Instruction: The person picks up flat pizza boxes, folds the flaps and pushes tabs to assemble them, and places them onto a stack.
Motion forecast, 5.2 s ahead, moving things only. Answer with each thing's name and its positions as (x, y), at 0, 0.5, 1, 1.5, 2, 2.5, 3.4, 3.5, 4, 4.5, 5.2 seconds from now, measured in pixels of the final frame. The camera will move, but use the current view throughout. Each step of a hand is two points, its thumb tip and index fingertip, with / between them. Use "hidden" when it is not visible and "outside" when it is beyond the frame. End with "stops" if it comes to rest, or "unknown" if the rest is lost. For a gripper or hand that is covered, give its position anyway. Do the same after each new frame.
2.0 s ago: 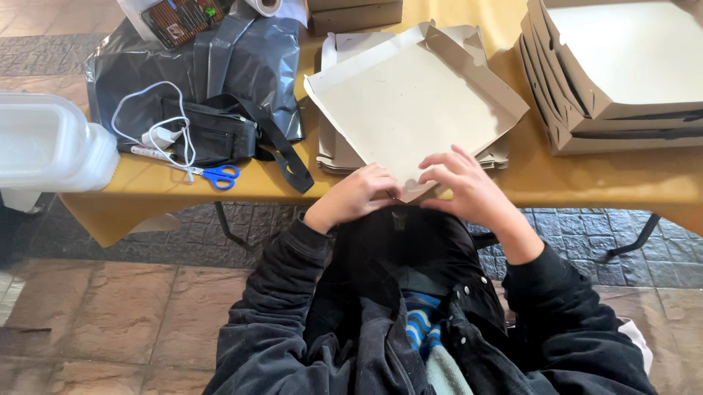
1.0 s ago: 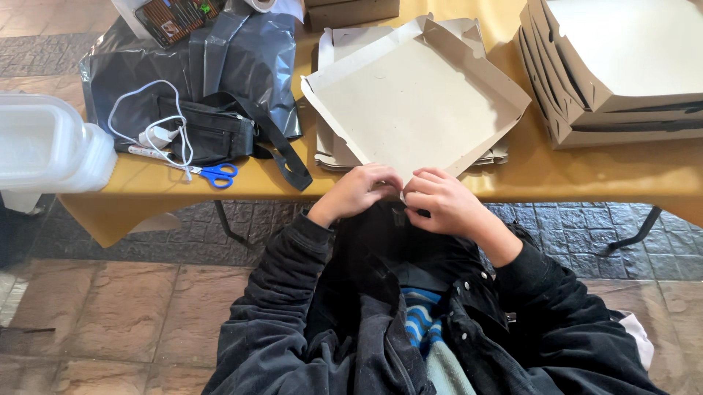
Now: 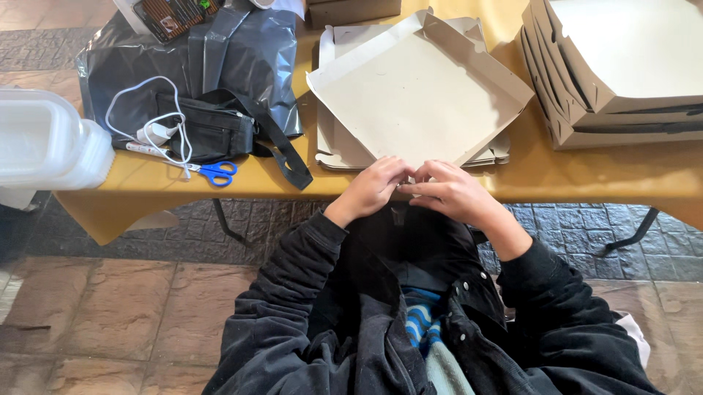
cardboard pizza box: (418, 98) (418, 93) (417, 94) (416, 97) (413, 99) (413, 98) (426, 110) (426, 108) (426, 116) (434, 110) (429, 120)
left hand: (407, 177)/(414, 178) (402, 170)/(412, 171) (402, 180)/(399, 178) (403, 191)/(402, 183) (410, 187)/(414, 186) (407, 186)/(407, 183) (336, 166)/(340, 169) (346, 174)/(349, 175) (395, 203)/(407, 197) (397, 202)/(422, 175) (366, 175)/(370, 173)
right hand: (410, 202)/(408, 188) (408, 193)/(405, 182) (413, 202)/(410, 187) (418, 201)/(413, 191) (423, 205)/(420, 193) (424, 203)/(424, 189) (500, 188)/(492, 184) (504, 180)/(490, 175) (441, 195)/(430, 181) (405, 202)/(402, 194) (409, 226)/(416, 207)

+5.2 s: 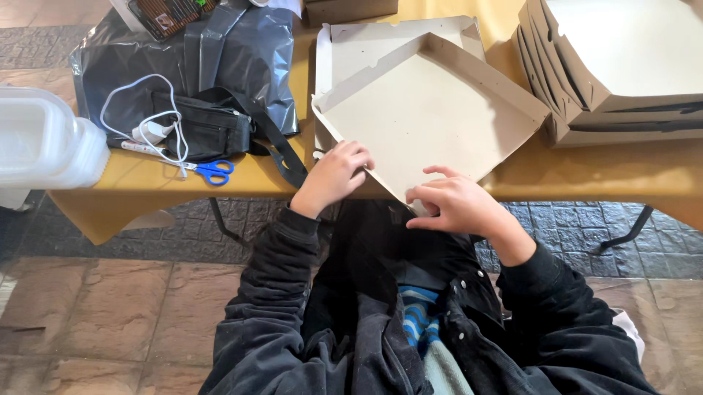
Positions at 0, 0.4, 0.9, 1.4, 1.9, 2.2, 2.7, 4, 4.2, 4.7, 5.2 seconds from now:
cardboard pizza box: (426, 118) (421, 119) (405, 114) (430, 115) (435, 112) (435, 110) (429, 102) outside outside outside outside
left hand: (364, 174)/(368, 171) (334, 160)/(338, 161) (347, 190)/(350, 185) (387, 210)/(405, 185) (402, 218)/(414, 173) (403, 217)/(413, 175) (390, 189)/(393, 175) (570, 78)/(585, 68) (594, 66)/(616, 59) (624, 78)/(648, 63) (635, 76)/(652, 58)
right hand: (407, 225)/(413, 205) (443, 219)/(442, 211) (488, 184)/(480, 177) (431, 196)/(425, 182) (399, 206)/(392, 194) (396, 201)/(393, 190) (439, 174)/(441, 158) (545, 136)/(551, 121) (549, 135)/(559, 115) (544, 132)/(550, 114) (538, 134)/(545, 116)

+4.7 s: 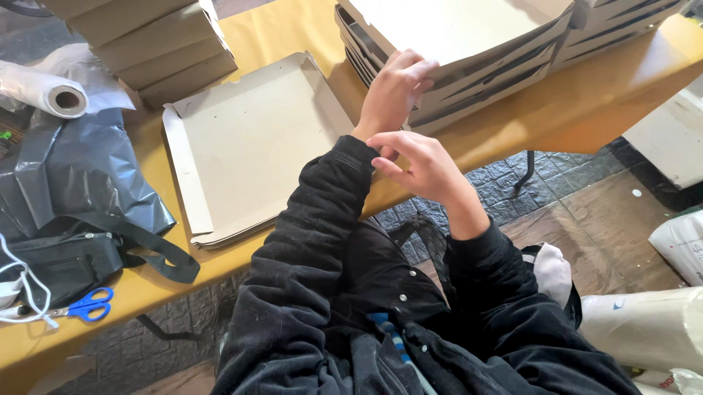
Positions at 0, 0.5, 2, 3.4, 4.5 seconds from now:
cardboard pizza box: (456, 16) (453, 20) (422, 71) stops
cardboard pizza box: (259, 146) (259, 146) (250, 158) (249, 158) (247, 166)
left hand: (428, 83)/(437, 67) (434, 80)/(437, 63) (302, 211)/(294, 197) (259, 215)/(257, 213) (270, 223)/(269, 222)
right hand: (374, 161)/(372, 145) (373, 162)/(369, 147) (369, 171)/(361, 156) stops

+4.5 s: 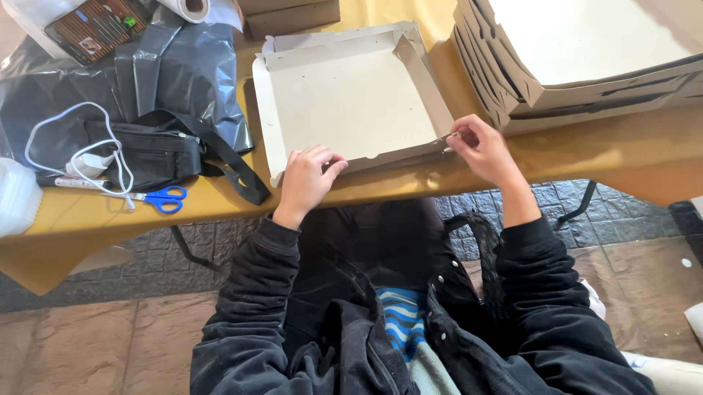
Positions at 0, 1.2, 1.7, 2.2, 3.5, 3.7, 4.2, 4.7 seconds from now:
cardboard pizza box: (349, 101) (360, 111) (374, 111) (373, 109) (383, 113) stops
left hand: (345, 165)/(344, 164) (332, 200)/(337, 200) (372, 211)/(375, 189) (360, 197)/(376, 178) (305, 185)/(307, 185) (322, 190)/(324, 189) (364, 203)/(380, 192) (360, 198)/(381, 176)
right hand: (449, 140)/(449, 130) (472, 127)/(467, 113) (388, 214)/(381, 198) (373, 206)/(371, 201) (456, 167)/(448, 161) (454, 157)/(446, 149) (387, 197)/(385, 189) (369, 207)/(368, 200)

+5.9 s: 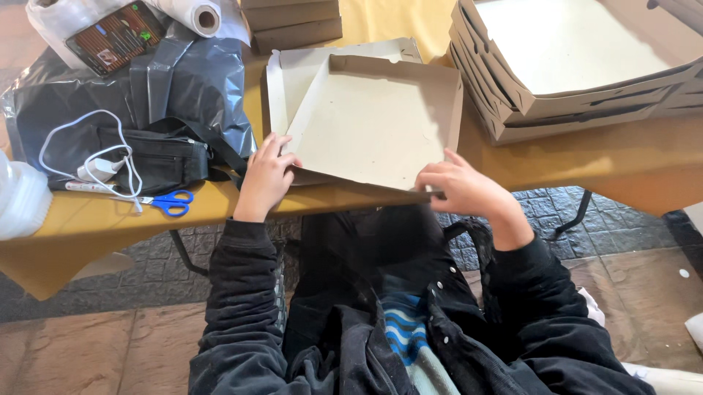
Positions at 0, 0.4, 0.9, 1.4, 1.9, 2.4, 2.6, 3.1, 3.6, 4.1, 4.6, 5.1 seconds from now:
cardboard pizza box: (373, 124) (385, 117) (381, 120) (384, 122) (383, 117) (386, 114) (386, 111) (364, 83) (450, 23) (591, 17) (594, 25) (585, 33)
left hand: (290, 170)/(299, 170) (338, 195)/(335, 189) (380, 211)/(384, 204) (385, 220)/(388, 198) (389, 217)/(382, 190) (378, 207)/(374, 189) (375, 203)/(371, 191) (353, 166)/(345, 161) (439, 112)/(434, 107) (557, 88)/(554, 80) (556, 84)/(551, 73) (486, 117)/(492, 88)
right hand: (433, 197)/(421, 190) (460, 174)/(447, 157) (399, 204)/(393, 187) (387, 223)/(386, 213) (373, 206)/(374, 198) (375, 201)/(378, 194) (387, 196)/(387, 186) (441, 150)/(443, 137) (458, 177)/(457, 167) (470, 185)/(457, 170) (475, 185)/(464, 169) (468, 184)/(461, 168)

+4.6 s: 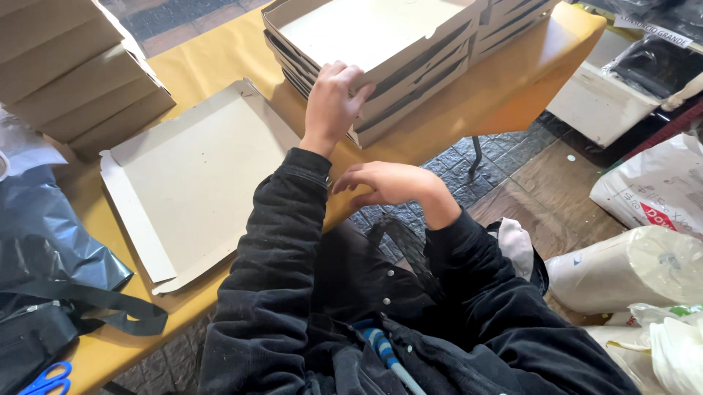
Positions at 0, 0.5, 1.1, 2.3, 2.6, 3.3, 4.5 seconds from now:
cardboard pizza box: (201, 187) (201, 187) (208, 186) (205, 192) (216, 193) (217, 207) (222, 201)
left hand: (372, 86)/(362, 77) (329, 140)/(319, 113) (250, 244)/(244, 238) (250, 247)/(247, 247) (220, 287)/(216, 280) (274, 283)/(273, 273) (236, 283)/(246, 265)
right hand: (349, 206)/(335, 194) (346, 205)/(334, 193) (327, 179)/(320, 173) (317, 188)/(308, 175) (324, 174)/(321, 167) (305, 210)/(289, 196) (282, 291)/(279, 270)

